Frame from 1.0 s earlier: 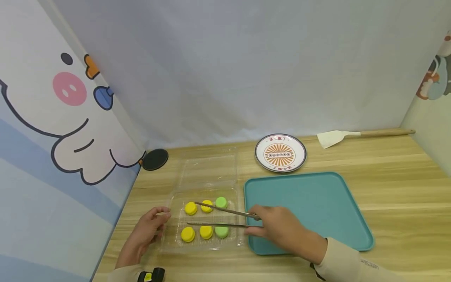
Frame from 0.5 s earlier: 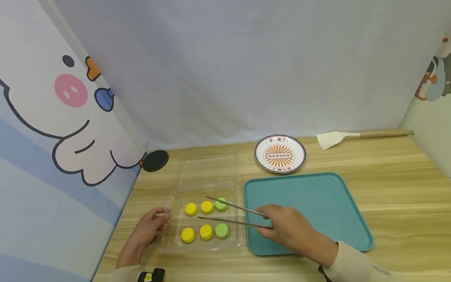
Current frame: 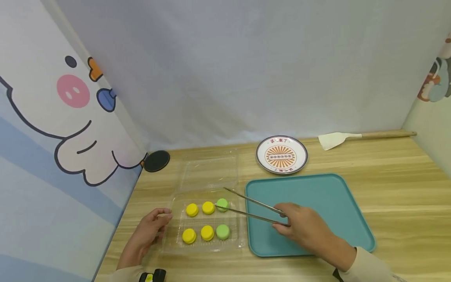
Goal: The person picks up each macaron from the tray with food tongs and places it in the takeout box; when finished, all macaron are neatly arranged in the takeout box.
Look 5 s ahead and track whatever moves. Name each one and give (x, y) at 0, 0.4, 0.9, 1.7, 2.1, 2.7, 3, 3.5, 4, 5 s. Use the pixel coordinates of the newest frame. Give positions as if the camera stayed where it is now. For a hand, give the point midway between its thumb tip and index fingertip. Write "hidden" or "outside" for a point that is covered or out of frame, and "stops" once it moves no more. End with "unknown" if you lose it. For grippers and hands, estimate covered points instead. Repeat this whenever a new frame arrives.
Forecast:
metal food tongs: (266, 213) (281, 209) (302, 201) (333, 198) (352, 198) (378, 200) (386, 204) (388, 209) (384, 213) (382, 212)
right hand: (267, 213) (281, 209) (301, 205) (332, 204) (349, 204) (373, 206) (383, 208) (382, 219) (375, 227) (348, 198)

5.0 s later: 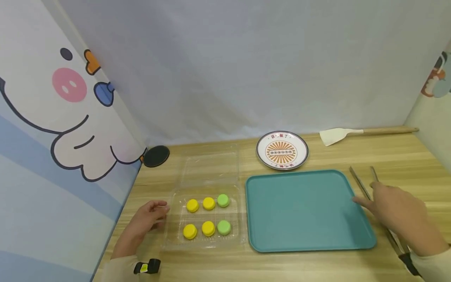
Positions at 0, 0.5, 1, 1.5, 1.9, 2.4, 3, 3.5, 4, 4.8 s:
clear plastic hinged takeout box: (207, 196) (207, 196) (207, 196) (207, 195) (209, 188) (208, 189) (204, 204) (205, 207) (206, 206) hidden
left hand: (169, 201) (169, 186) (174, 177) (177, 171) (176, 164) (174, 167) (171, 178) (170, 188) (165, 212) unknown
right hand: (349, 195) (256, 175) (235, 173) (234, 165) (236, 158) (235, 162) (238, 179) (241, 187) (241, 208) unknown

